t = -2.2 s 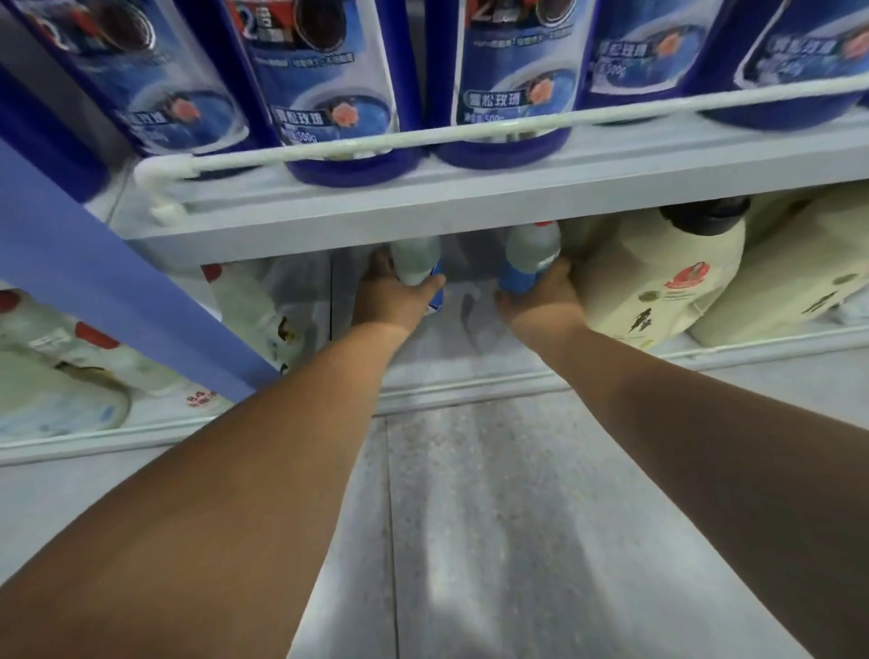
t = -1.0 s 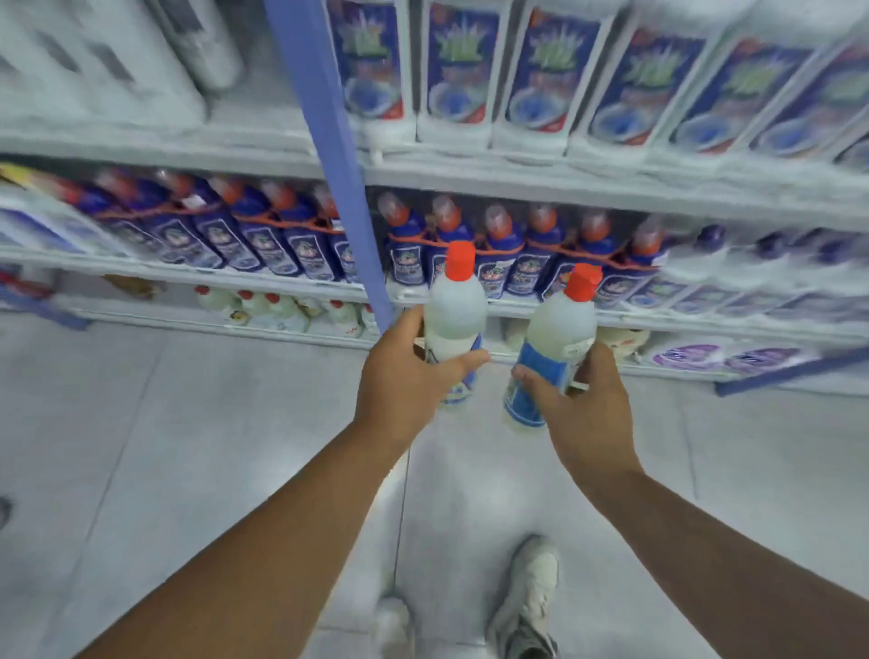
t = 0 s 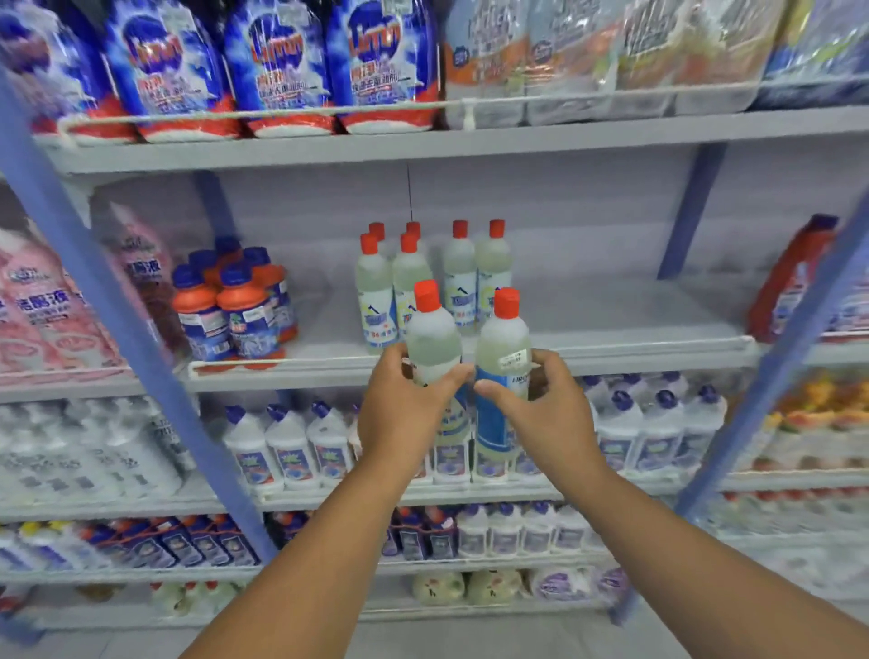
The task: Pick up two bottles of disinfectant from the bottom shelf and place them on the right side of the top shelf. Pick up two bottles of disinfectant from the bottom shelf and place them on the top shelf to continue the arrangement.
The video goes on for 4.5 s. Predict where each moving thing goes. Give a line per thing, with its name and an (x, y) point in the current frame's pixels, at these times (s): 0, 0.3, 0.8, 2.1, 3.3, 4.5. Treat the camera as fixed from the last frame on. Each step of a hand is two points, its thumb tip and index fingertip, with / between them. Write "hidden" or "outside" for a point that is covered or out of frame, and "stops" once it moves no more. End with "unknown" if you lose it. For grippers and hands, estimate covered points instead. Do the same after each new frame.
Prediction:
red-capped disinfectant bottle with blue label: (434, 356) (455, 291) (461, 280) (457, 291) stops
red-capped disinfectant bottle with blue label: (502, 372) (511, 289) (507, 262) (498, 277) (498, 283) hidden
left hand: (470, 364)/(428, 355) (485, 291)/(449, 290) (487, 276)/(457, 284) (472, 323)/(446, 321) (462, 383)/(439, 358) (29, 587)/(31, 544)
right hand: (479, 382)/(509, 360) (492, 302)/(521, 286) (492, 276)/(511, 268) (485, 328)/(506, 302) (478, 383)/(500, 354) (89, 592)/(145, 525)

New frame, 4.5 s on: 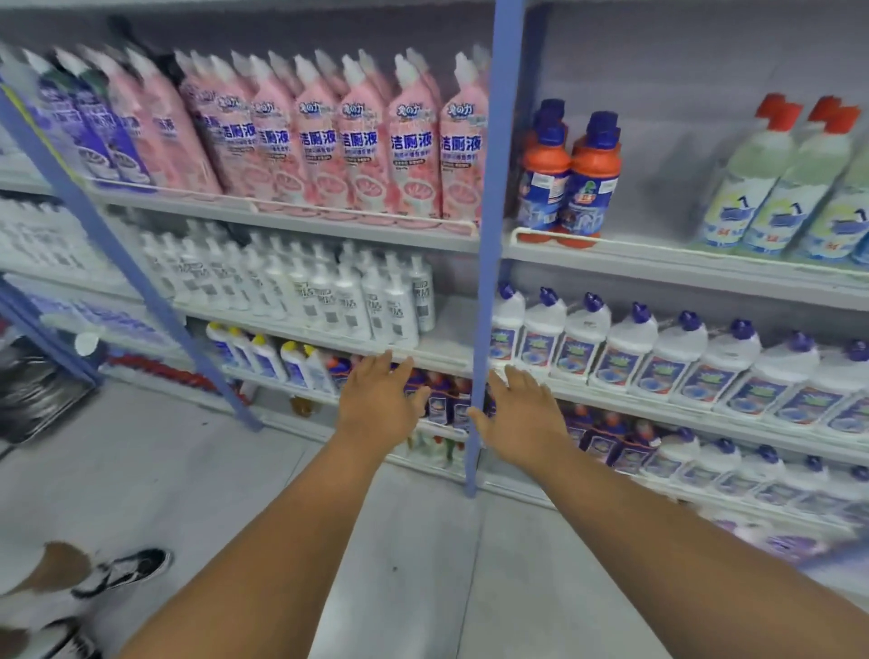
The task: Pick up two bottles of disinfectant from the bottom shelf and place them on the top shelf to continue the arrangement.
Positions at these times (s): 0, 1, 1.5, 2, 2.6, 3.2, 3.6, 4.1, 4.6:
red-capped disinfectant bottle with white label: hidden hidden (392, 436) (392, 436) (397, 438) (400, 438) (373, 440) (354, 360) (376, 247)
red-capped disinfectant bottle with white label: hidden hidden hidden (428, 446) (440, 448) (425, 445) (405, 447) (389, 372) (418, 277)
left hand: (424, 388)/(407, 357) (357, 381)/(356, 360) (370, 428)/(368, 412) (394, 446)/(384, 429) (405, 445)/(394, 435) (407, 448)/(400, 437) (380, 455)/(372, 441) (360, 384)/(355, 363) (379, 277)/(380, 251)
right hand: (471, 406)/(492, 366) (389, 388)/(415, 372) (400, 435)/(422, 421) (420, 451)/(442, 440) (427, 455)/(442, 449) (413, 452)/(426, 443) (390, 460)/(405, 447) (370, 390)/(388, 377) (394, 298)/(418, 280)

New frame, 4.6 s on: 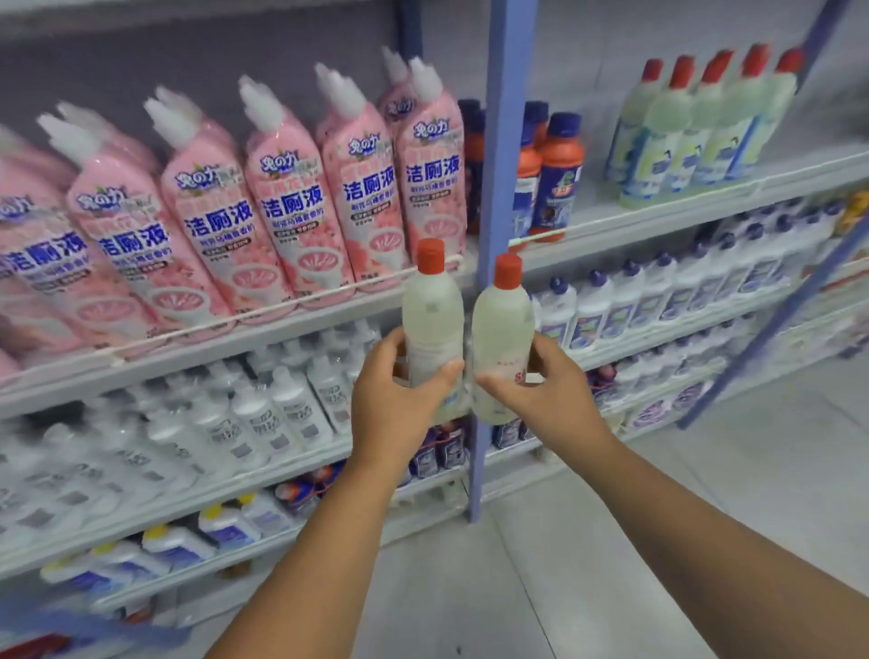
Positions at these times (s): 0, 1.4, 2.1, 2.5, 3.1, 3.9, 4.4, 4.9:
red-capped disinfectant bottle with white label: (433, 326) (846, 96) (868, 76) (830, 91) (817, 100) (801, 98) (785, 95) (793, 91)
red-capped disinfectant bottle with white label: (501, 337) outside outside outside outside (853, 81) (834, 79) (849, 74)
left hand: (457, 361)/(424, 328) (849, 125)/(811, 110) (857, 106)/(841, 94) (820, 120)/(802, 102) (807, 136)/(781, 122) (792, 143)/(767, 130) (775, 140)/(754, 124) (788, 144)/(759, 141)
right hand: (482, 377)/(497, 341) (863, 134)/outside outside (838, 112)/(847, 98) (832, 135)/(822, 112) (808, 137)/(808, 115) (794, 132)/(786, 113) (810, 137)/(796, 140)

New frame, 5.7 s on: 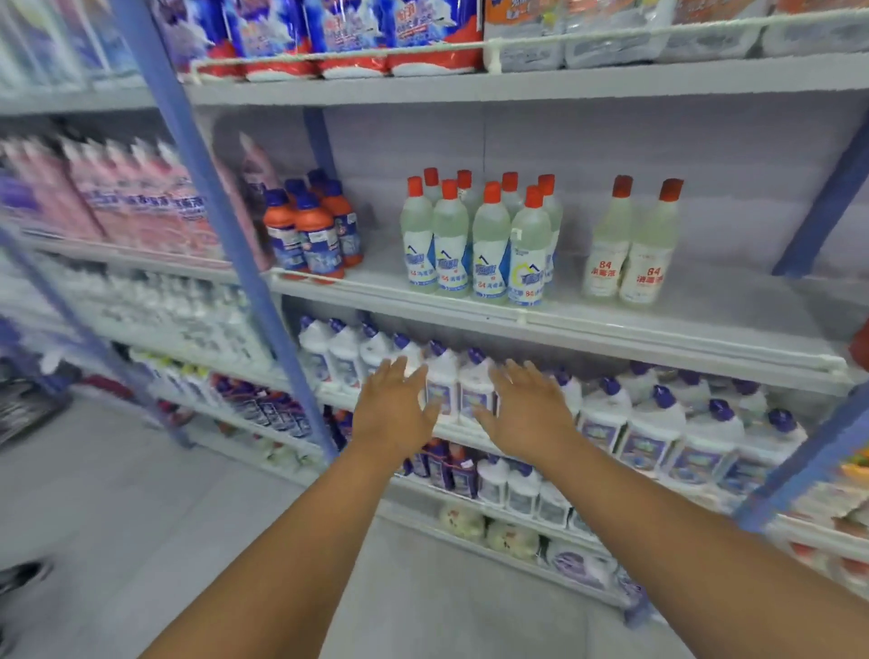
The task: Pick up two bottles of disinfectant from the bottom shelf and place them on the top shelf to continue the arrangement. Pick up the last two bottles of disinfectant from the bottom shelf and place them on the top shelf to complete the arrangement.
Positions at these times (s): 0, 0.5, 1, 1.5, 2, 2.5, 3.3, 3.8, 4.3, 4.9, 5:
red-capped disinfectant bottle with white label: hidden hidden hidden hidden (251, 450) (251, 450) (250, 450) (196, 448) (103, 364) (112, 281) (127, 280)
red-capped disinfectant bottle with white label: hidden hidden hidden hidden (271, 457) (271, 457) (272, 458) (223, 452) (128, 375) (133, 305) (152, 310)
left hand: (434, 398)/(421, 360) (156, 461)/(152, 435) (104, 437)/(101, 417) (138, 416)/(136, 403) (202, 451)/(202, 441) (252, 462)/(249, 457) (257, 456)/(253, 447) (203, 457)/(200, 448) (110, 377)/(110, 364) (120, 299)/(129, 277) (128, 297)/(153, 275)
right hand: (474, 404)/(493, 362) (199, 465)/(228, 430) (144, 444)/(176, 418) (166, 425)/(196, 407) (218, 462)/(243, 450) (262, 473)/(285, 461) (265, 466)/(276, 459) (214, 464)/(231, 455) (118, 390)/(137, 383) (135, 320)/(148, 301) (155, 325)/(166, 306)

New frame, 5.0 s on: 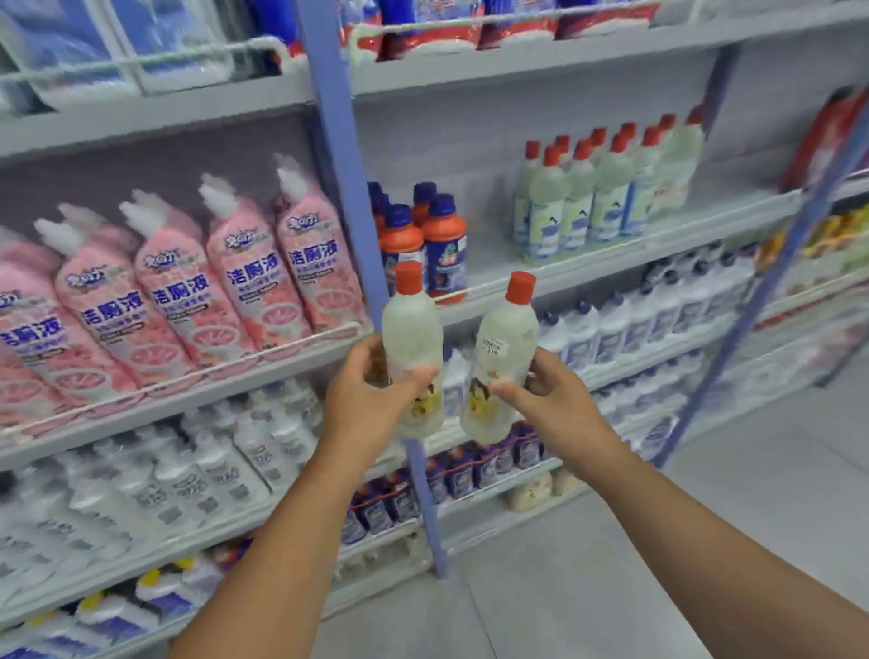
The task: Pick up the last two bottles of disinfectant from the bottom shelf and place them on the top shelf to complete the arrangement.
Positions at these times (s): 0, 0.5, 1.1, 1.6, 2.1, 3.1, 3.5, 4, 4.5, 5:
red-capped disinfectant bottle with white label: (413, 349) (719, 234) (743, 156) (745, 142) (746, 144) (715, 153) (707, 154) (710, 150) stops
red-capped disinfectant bottle with white label: (501, 357) (813, 251) (789, 167) (771, 141) (758, 149) (734, 153) stops
left hand: (433, 369)/(403, 338) (733, 249)/(694, 223) (753, 168)/(730, 154) (748, 156)/(734, 142) (751, 154)/(728, 149) (716, 185)/(706, 184) (708, 187)/(700, 193) (716, 181)/(700, 187) (738, 199)/(710, 189) (772, 256)/(733, 245)
right hand: (490, 383)/(497, 349) (800, 276)/(809, 238) (787, 183)/(787, 158) (773, 150)/(768, 134) (759, 156)/(745, 145) (735, 181)/(730, 164) (726, 179)/(726, 164) (731, 180)/(720, 163) (748, 193)/(737, 186) (799, 245)/(767, 224)

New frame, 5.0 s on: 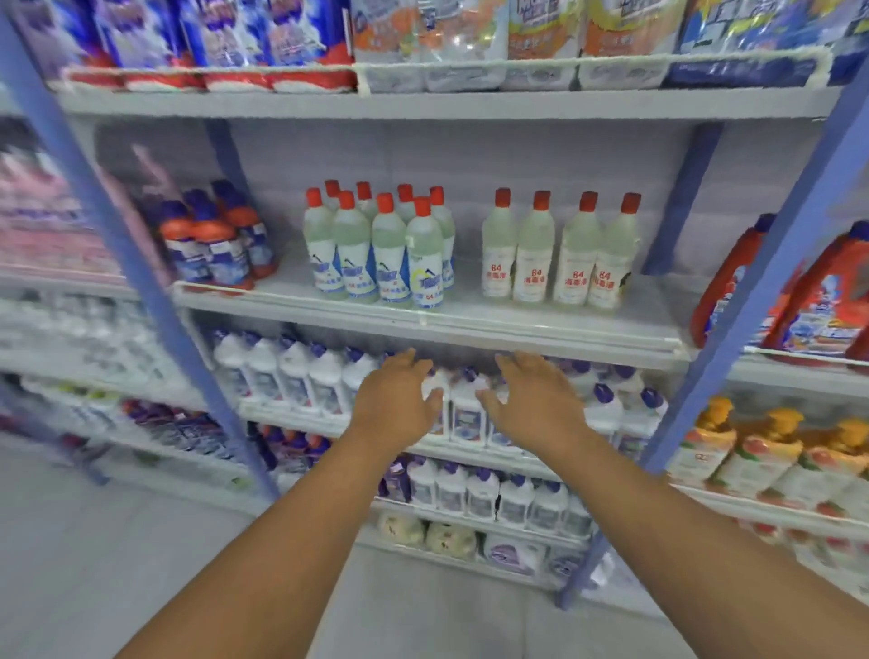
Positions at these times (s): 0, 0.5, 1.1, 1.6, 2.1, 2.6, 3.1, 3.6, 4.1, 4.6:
red-capped disinfectant bottle with white label: hidden hidden hidden hidden hidden (234, 479) (236, 482) (238, 483) (196, 498) (58, 476)
red-capped disinfectant bottle with white label: hidden hidden hidden hidden hidden (254, 483) (254, 486) (255, 488) (217, 497) (85, 474)
left hand: (439, 386)/(427, 357) (131, 484)/(126, 459) (48, 455)/(49, 434) (105, 458)/(107, 446) (196, 494)/(198, 481) (231, 493)/(230, 481) (240, 488)/(234, 483) (243, 493)/(237, 484) (201, 510)/(194, 499) (65, 492)/(53, 485)
right hand: (481, 389)/(501, 353) (177, 476)/(208, 436) (71, 455)/(105, 430) (120, 463)/(146, 443) (205, 502)/(225, 485) (241, 494)/(263, 479) (242, 493)/(256, 481) (244, 501)/(256, 487) (205, 508)/(217, 496) (68, 493)/(86, 473)

